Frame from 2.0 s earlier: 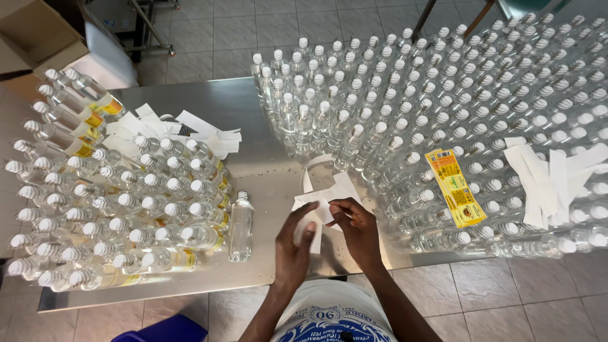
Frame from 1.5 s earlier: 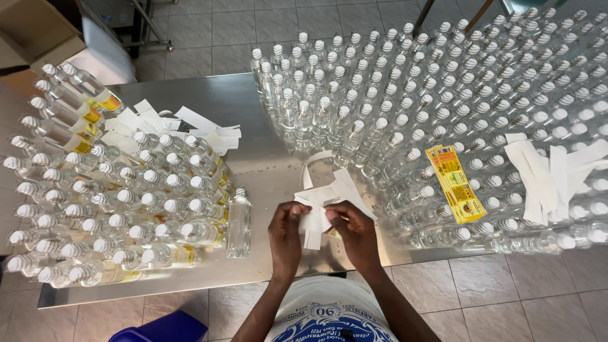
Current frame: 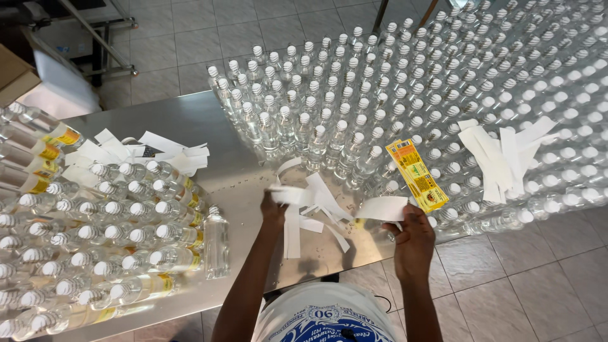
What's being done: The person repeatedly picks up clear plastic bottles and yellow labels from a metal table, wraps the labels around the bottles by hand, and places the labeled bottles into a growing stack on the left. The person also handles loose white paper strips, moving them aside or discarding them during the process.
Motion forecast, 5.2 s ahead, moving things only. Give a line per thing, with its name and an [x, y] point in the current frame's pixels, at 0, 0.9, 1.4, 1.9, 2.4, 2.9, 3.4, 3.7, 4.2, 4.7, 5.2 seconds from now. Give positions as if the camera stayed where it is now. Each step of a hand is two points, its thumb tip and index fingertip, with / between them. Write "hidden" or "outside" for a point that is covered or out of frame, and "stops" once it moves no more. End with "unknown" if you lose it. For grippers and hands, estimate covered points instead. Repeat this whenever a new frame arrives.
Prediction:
clear plastic bottle with white cap: [216, 244] [249, 231] [289, 211] [284, 214] [274, 213] [260, 225] [265, 227] stops
yellow bottle label: [383, 209] [338, 217] [339, 221] [301, 222] [273, 224] [256, 237] [268, 241] [270, 242] [270, 241] [272, 240] [275, 235]
white backing paper strip: [293, 196] [306, 173] stops
left hand: [301, 200]/[277, 183] [260, 239]/[231, 222] [301, 224]/[278, 207] [284, 217]/[305, 223] [267, 231]/[269, 232] [258, 238]/[259, 250] [267, 248]/[259, 255] [269, 247]/[258, 251] [268, 246]/[258, 250] [267, 247]/[246, 245] [270, 244]/[259, 242]
right hand: [409, 217]/[406, 213] [358, 215]/[353, 214] [360, 220]/[355, 217] [323, 247]/[314, 248] [324, 214]/[313, 211] [263, 251]/[267, 237] [275, 240]/[282, 241] [276, 240]/[283, 240] [277, 239]/[284, 240] [277, 240]/[285, 238] [279, 234]/[287, 232]

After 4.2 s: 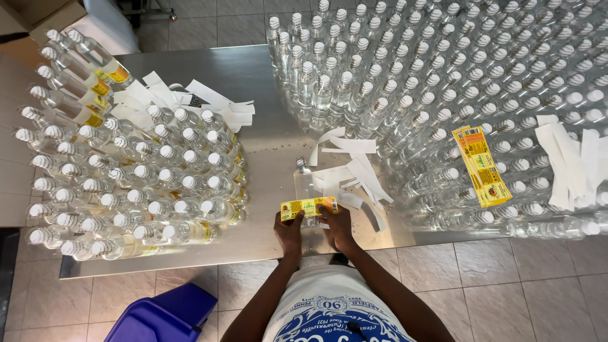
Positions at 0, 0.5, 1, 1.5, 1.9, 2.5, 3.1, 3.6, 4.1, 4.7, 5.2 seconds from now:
clear plastic bottle with white cap: [306, 193] [306, 193] [307, 191] [299, 191] [311, 180] [340, 171] [281, 211] [208, 232] [205, 226] [201, 208] [198, 185]
yellow bottle label: [309, 207] [310, 207] [313, 202] [312, 204] [316, 202] [327, 194] [285, 223] [224, 236] hidden hidden hidden
cluster of labeled bottles: [193, 168] [193, 168] [193, 168] [193, 168] [193, 168] [193, 168] [193, 168] [193, 168] [193, 173] [195, 160] [196, 140]
left hand: [306, 212]/[295, 214] [305, 213]/[283, 207] [308, 210]/[294, 207] [315, 220]/[309, 200] [323, 220]/[306, 189] [330, 221]/[317, 193] [295, 226]/[279, 213] [236, 242]/[194, 250] [235, 233]/[166, 242] [230, 211]/[161, 221] [225, 185]/[158, 200]
right hand: [317, 206]/[322, 209] [316, 207]/[322, 207] [318, 202]/[324, 201] [322, 204]/[339, 188] [314, 217]/[318, 190] [322, 205]/[326, 173] [287, 230]/[281, 198] [332, 210]/[327, 198] [225, 227]/[234, 161] [210, 212]/[228, 145] [202, 189]/[217, 122]

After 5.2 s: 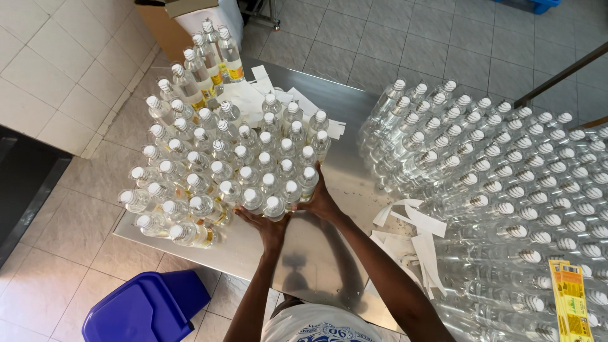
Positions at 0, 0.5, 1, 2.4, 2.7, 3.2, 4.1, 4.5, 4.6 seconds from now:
clear plastic bottle with white cap: [275, 206] [281, 188] [280, 187] hidden hidden hidden hidden hidden hidden
cluster of labeled bottles: [278, 157] [281, 144] [264, 137] stops
yellow bottle label: hidden hidden hidden [390, 264] [362, 273] [371, 267] [429, 296] [401, 289] [397, 288]
clear plastic bottle with white cap: hidden hidden hidden [501, 225] [467, 210] [415, 256] [451, 295] [421, 289] [417, 289]
left hand: [295, 213]/[234, 205] [299, 194]/[240, 189] [294, 208]/[249, 198] [392, 271]/[391, 273] [361, 276]/[364, 280] [367, 272]/[374, 272] [425, 296]/[425, 305] [401, 290]/[402, 298] [394, 290]/[402, 296]
right hand: [282, 214]/[317, 157] [287, 195]/[312, 141] [350, 237]/[349, 222] [463, 222]/[498, 215] [458, 203]/[486, 211] [404, 256]/[421, 254] outside outside outside

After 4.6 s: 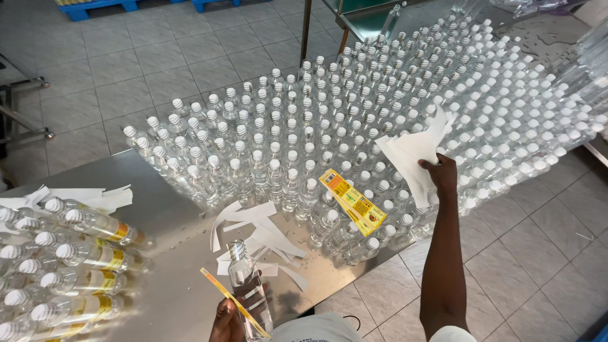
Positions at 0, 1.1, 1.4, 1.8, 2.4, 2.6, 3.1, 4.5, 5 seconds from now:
yellow bottle label: [235, 302] [237, 307] [224, 314] [180, 332] [179, 322] [191, 303] [208, 295] [206, 285] [216, 296]
clear plastic bottle with white cap: [249, 288] [250, 298] [237, 304] [195, 318] [183, 322] [194, 305] [217, 275] [190, 318] [190, 318]
bunch of white paper strips: [415, 154] [387, 157] [378, 160] [218, 263] [189, 282] [188, 276] stops
left hand: [233, 307]/[242, 305] [235, 310]/[245, 309] [222, 318]/[234, 318] [178, 340]/[201, 321] [173, 332]/[185, 319] [187, 312]/[203, 307] [208, 298]/[212, 295] [165, 307]/[165, 295] [216, 304]/[207, 288]
right hand: [418, 165]/[423, 161] [392, 179]/[402, 178] [389, 183]/[397, 177] [234, 278]/[238, 273] [217, 304]/[235, 265] [224, 291]/[221, 284] [217, 292]/[237, 267] [246, 288]/[243, 263] [242, 286]/[241, 273]

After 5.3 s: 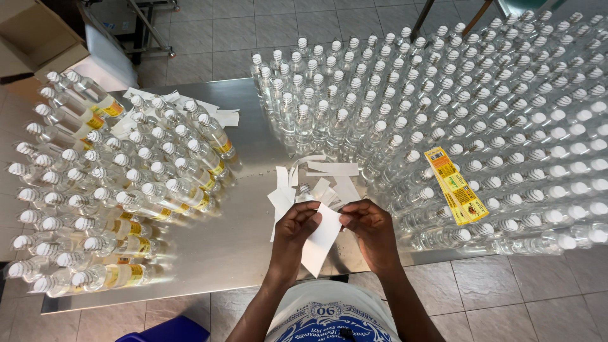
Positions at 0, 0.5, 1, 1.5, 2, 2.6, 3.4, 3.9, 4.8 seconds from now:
yellow bottle label: [321, 237] [329, 232] [340, 195] [331, 203] [326, 209] [311, 200] [325, 212] [323, 233] [390, 185]
left hand: [320, 222]/[320, 211] [321, 219]/[324, 219] [317, 225]/[308, 208] [322, 216]/[315, 204] [323, 215]/[321, 207] [297, 214]/[293, 206] [302, 219]/[304, 207] [311, 217]/[319, 214] [251, 226]/[256, 225]
right hand: [342, 225]/[346, 215] [348, 214]/[349, 207] [389, 186]/[394, 179] [329, 218]/[331, 194] [327, 220]/[324, 205] [345, 213]/[344, 217] [336, 209]/[336, 204] [321, 228]/[318, 221] [385, 216]/[386, 210]

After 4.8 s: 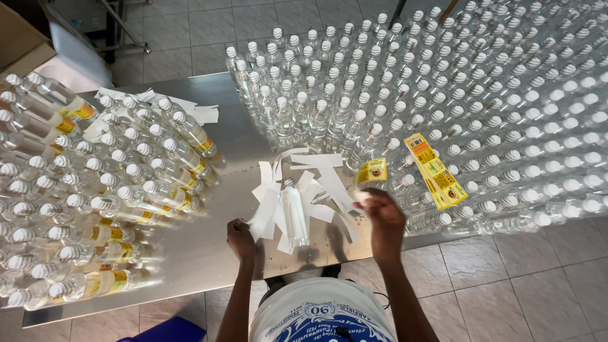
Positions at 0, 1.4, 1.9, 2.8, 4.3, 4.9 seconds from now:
yellow bottle label: [371, 175] [300, 219] [298, 226] [295, 228] [298, 234] [263, 237]
clear plastic bottle with white cap: [295, 215] [295, 215] [295, 215] [295, 215] [267, 226] [229, 234]
left hand: [236, 224]/[242, 222] [290, 227]/[281, 227] [291, 235]/[273, 232] [289, 231]/[269, 226] [296, 256]/[291, 233] [274, 249]/[261, 225]
right hand: [367, 206]/[367, 200] [305, 225]/[309, 229] [303, 232]/[311, 236] [303, 231]/[313, 226] [295, 255]/[289, 222] [279, 253]/[271, 232]

